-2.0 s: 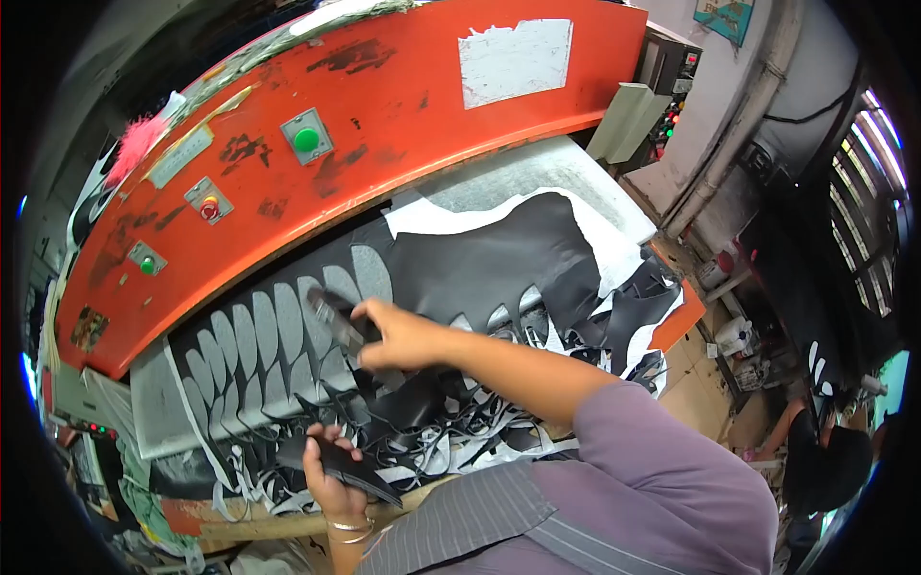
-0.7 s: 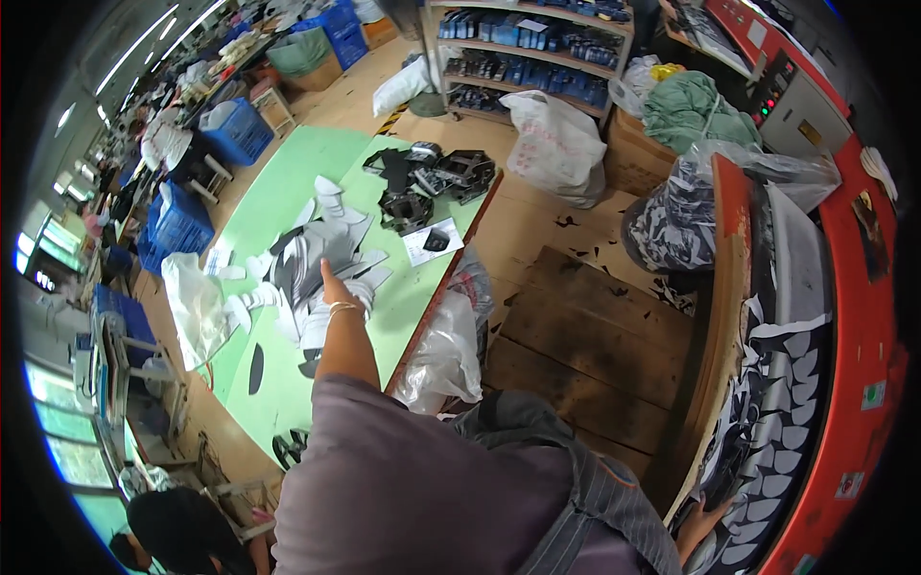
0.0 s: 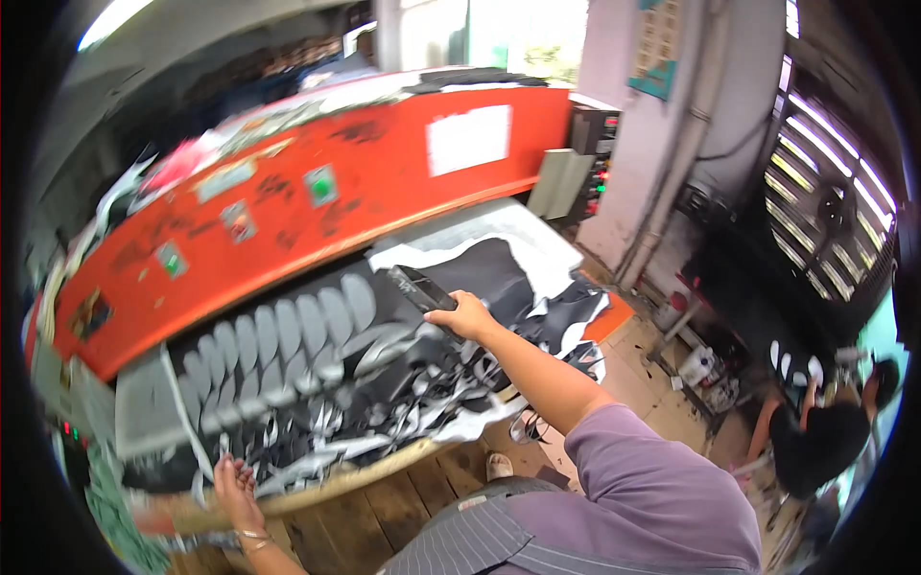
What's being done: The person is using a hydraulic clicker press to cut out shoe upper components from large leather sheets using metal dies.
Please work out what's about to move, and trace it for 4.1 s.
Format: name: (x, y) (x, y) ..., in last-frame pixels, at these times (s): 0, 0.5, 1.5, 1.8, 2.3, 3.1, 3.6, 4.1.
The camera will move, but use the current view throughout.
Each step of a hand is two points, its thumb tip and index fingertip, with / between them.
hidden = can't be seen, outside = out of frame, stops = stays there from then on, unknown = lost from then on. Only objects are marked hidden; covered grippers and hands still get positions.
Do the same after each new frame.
metal cutting die: (424, 292) (522, 251) (438, 282) (438, 290) (445, 296) hidden hidden (436, 285)
large black leather sheet: (381, 319) (381, 319) (381, 319) (381, 319) (413, 327) (376, 357) stops
sliding press table with cutting board: (374, 359) (374, 359) (374, 359) (374, 359) (417, 352) (385, 346) (394, 368) (408, 349)
left hand: (223, 463)/(226, 455) (371, 319)/(364, 306) (402, 325)/(384, 297) (402, 327)/(381, 299) (404, 329)/(388, 302) (185, 337)/(158, 342) (381, 465)/(377, 462) (389, 467)/(384, 466)
right hand: (428, 318)/(446, 304) (520, 268)/(541, 256) (468, 290)/(459, 259) (473, 304)/(462, 268) (488, 305)/(473, 277) (392, 279)/(396, 250) (503, 434)/(498, 401) (513, 416)/(501, 396)

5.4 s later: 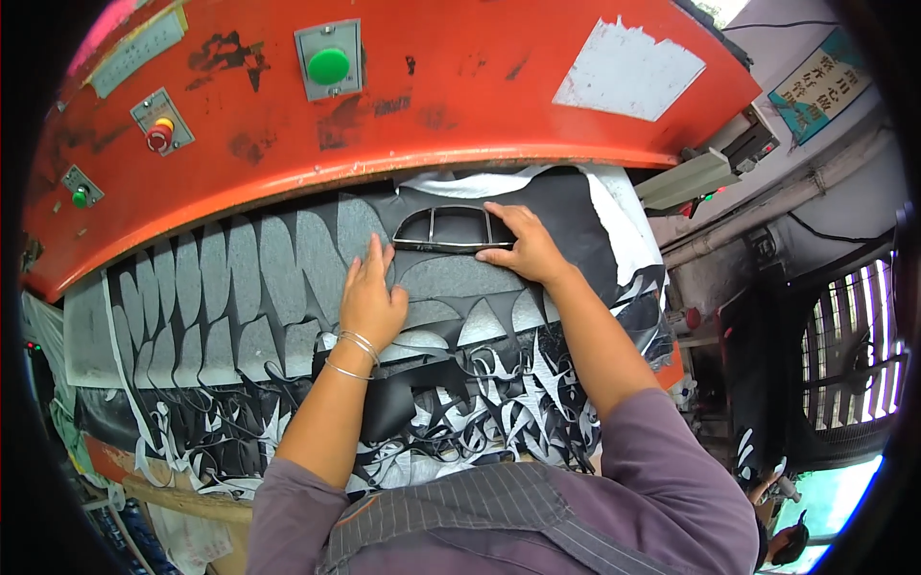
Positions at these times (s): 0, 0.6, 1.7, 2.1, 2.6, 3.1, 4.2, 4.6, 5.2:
metal cutting die: (455, 230) hidden (464, 222) (455, 218) (458, 320) (545, 229) (539, 235) (534, 228) (534, 228)
stack of black leather cut pieces: hidden hidden hidden hidden (436, 306) (499, 305) (527, 333) (510, 324) (498, 322)
sliding press table with cutting board: (396, 345) (396, 345) (438, 317) (461, 329) stops
left hand: (391, 290)/(368, 234) (63, 288)/(46, 281) (359, 476)/(354, 471) (386, 352)/(379, 333) (448, 311)/(416, 271) (513, 322)/(496, 283) (530, 344)/(521, 314) (516, 333)/(510, 304) (510, 329)/(508, 297)
right hand: (482, 262)/(490, 208) (246, 209)/(291, 153) (432, 465)/(432, 430) (447, 240)/(445, 200) (462, 383)/(445, 345) (517, 240)/(543, 236) (542, 285)/(548, 245) (549, 256)/(558, 242) (556, 277)/(571, 250)

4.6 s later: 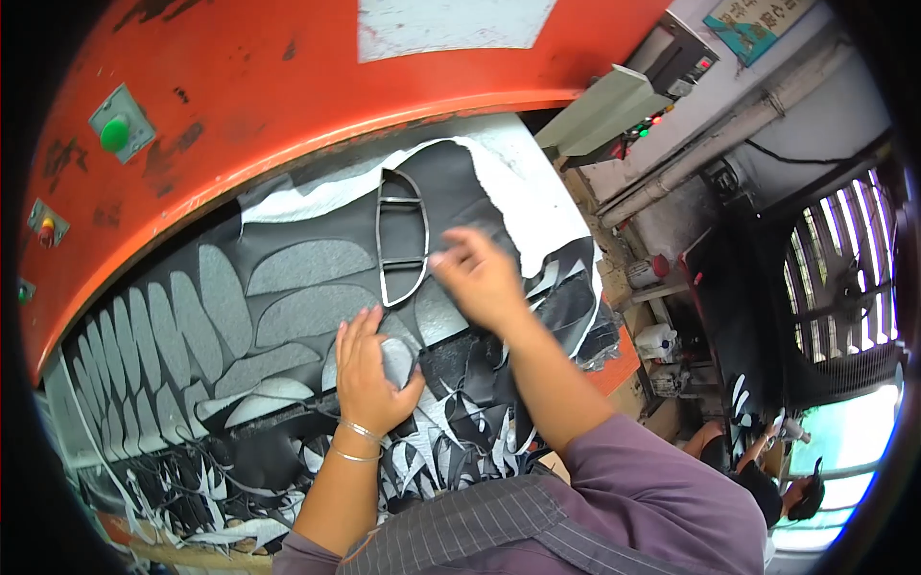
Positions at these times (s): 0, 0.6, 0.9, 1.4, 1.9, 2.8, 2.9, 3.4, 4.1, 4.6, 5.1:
metal cutting die: (403, 236) (403, 236) (401, 238) (415, 238) (418, 236) hidden hidden hidden (392, 214) (367, 318) (461, 240)
stack of black leather cut pieces: (396, 361) (378, 364) (392, 368) (420, 364) (424, 359) hidden hidden (307, 513) (291, 372) (314, 322) (348, 369)
sliding press table with cutting board: (338, 381) (338, 381) (338, 381) (338, 381) (320, 388) outside outside (350, 398) (342, 362) stops
left hand: (408, 367)/(389, 338) (398, 365)/(383, 332) (410, 367)/(388, 342) (430, 377)/(403, 347) (429, 373)/(400, 332) unknown
right hand: (433, 263)/(447, 237) (445, 289)/(461, 248) (428, 297)/(428, 227) (433, 300)/(438, 253) (435, 299)/(437, 247) (127, 423)/(131, 392) (198, 475)/(207, 439) (389, 504)/(380, 487) (354, 263)/(398, 222) (402, 394)/(374, 333) (452, 298)/(471, 262)

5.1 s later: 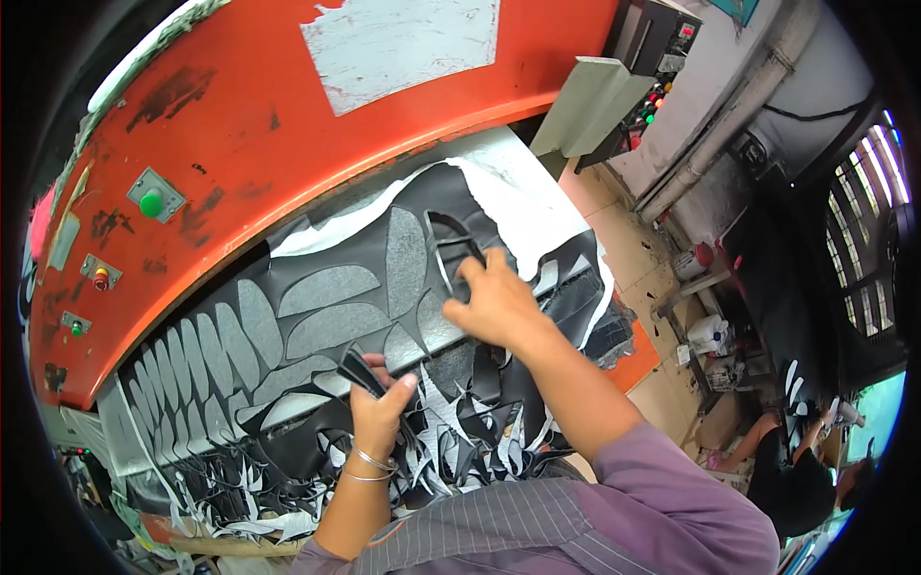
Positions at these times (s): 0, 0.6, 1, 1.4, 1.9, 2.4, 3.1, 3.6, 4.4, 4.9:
metal cutting die: (455, 256) (477, 261) (499, 205) (445, 219) (452, 215) (452, 214) (446, 226) (440, 237) hidden hidden
stack of black leather cut pieces: (364, 374) (383, 376) (394, 376) (403, 379) (401, 382) (403, 382) (407, 379) (187, 400) (247, 492) (327, 502)
sliding press table with cutting board: (367, 371) (367, 371) (367, 371) (367, 371) (367, 371) (367, 371) (367, 371) (367, 371) (367, 371) (363, 346)
left hand: (410, 379)/(385, 361) (419, 380)/(414, 376) (426, 383)/(417, 374) (435, 385)/(420, 371) (434, 388)/(419, 371) (437, 388)/(420, 376) (438, 387)/(422, 372) (179, 383)/(174, 374) (258, 496)/(251, 479) (339, 510)/(333, 496)
right hand: (451, 308)/(470, 275) (473, 232)/(474, 226) (518, 193)/(521, 192) (456, 208)/(447, 189) (459, 275)/(470, 218) (445, 279)/(471, 222) unknown

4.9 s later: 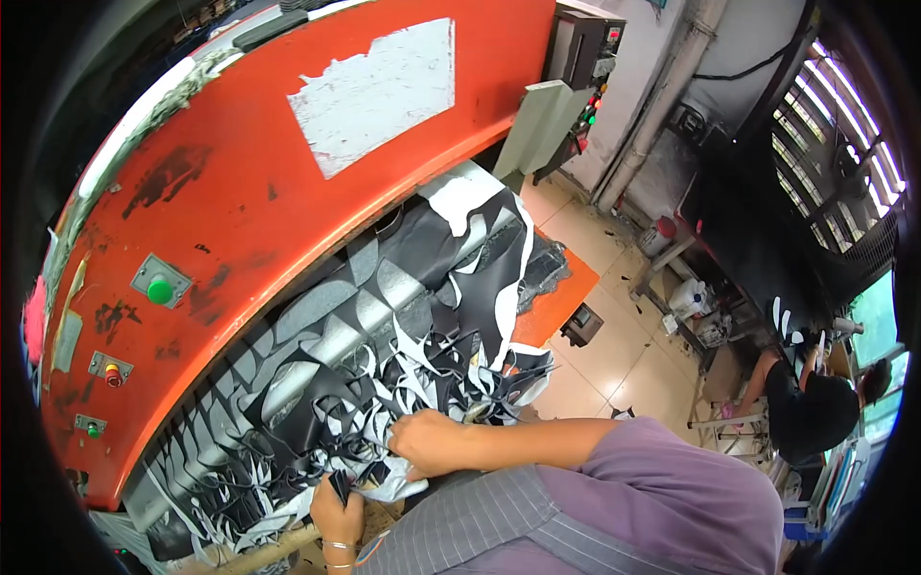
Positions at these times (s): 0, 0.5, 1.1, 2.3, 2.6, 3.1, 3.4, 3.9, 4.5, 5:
metal cutting die: hidden (393, 195) (373, 316) (445, 249) (445, 249) (432, 224) (442, 227) (443, 224) (430, 223) (430, 223)
stack of black leather cut pieces: (340, 489) (322, 411) (372, 357) (361, 268) (341, 284) (441, 324) (446, 322) (450, 322) (236, 389) (134, 484)
left hand: (352, 495)/(345, 483) (347, 416)/(341, 403) (333, 318)/(353, 307) (374, 278)/(358, 269) (344, 284)/(338, 284) (443, 335)/(435, 315) (445, 335)/(438, 315) (444, 333)/(438, 314) (229, 372)/(228, 359) (101, 464)/(115, 473)
right hand: (415, 475)/(406, 445) (371, 232)/(395, 211) (420, 344)/(402, 314) (447, 203)/(458, 193) (442, 194)/(452, 190) (451, 242)/(445, 203) (459, 265)/(454, 228) (460, 265)/(457, 230) (445, 243)/(444, 180) (186, 384)/(188, 337)

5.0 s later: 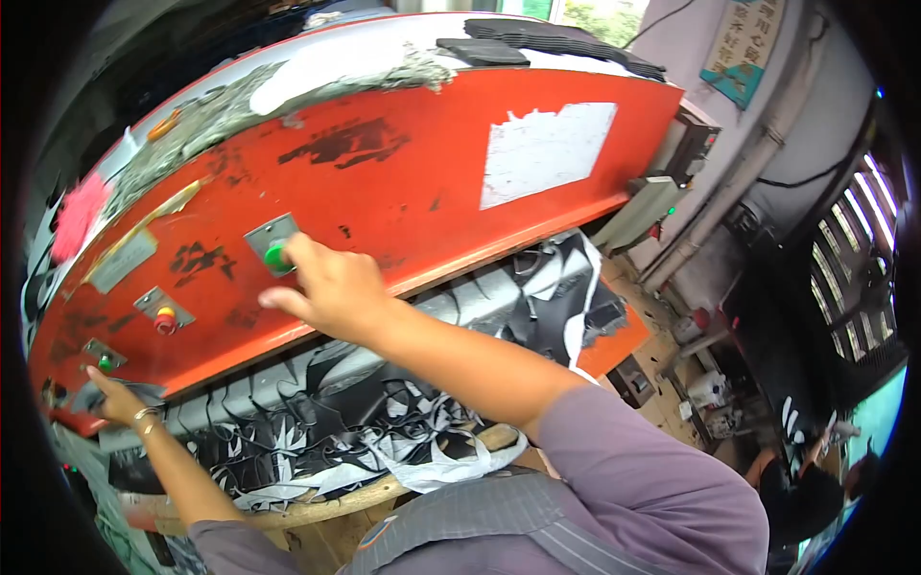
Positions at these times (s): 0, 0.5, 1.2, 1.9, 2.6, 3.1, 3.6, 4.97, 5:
metal cutting die: (512, 243) (512, 243) (512, 243) (507, 306) (439, 448) hidden hidden hidden hidden
stack of black leather cut pieces: (121, 395) (312, 489) (372, 430) (521, 275) outside hidden hidden hidden hidden
large black leather sheet: (331, 367) (331, 367) (331, 367) (331, 367) (331, 367) (331, 367) (331, 367) (368, 334) (354, 333)
sliding press table with cutting board: (374, 345) (390, 363) (312, 424) stops
left hand: (93, 360)/(101, 377) (268, 439)/(300, 421) (348, 443)/(379, 427) (496, 320)/(494, 319) outside/(303, 541) outside outside (253, 506)/(249, 504) (246, 493)/(240, 491)
right hand: (273, 304)/(292, 261) (438, 472)/(445, 432) (484, 284)/(507, 268) (523, 347)/(500, 325) (408, 551)/(364, 505) outside outside (472, 235)/(493, 221) (459, 233)/(481, 220)

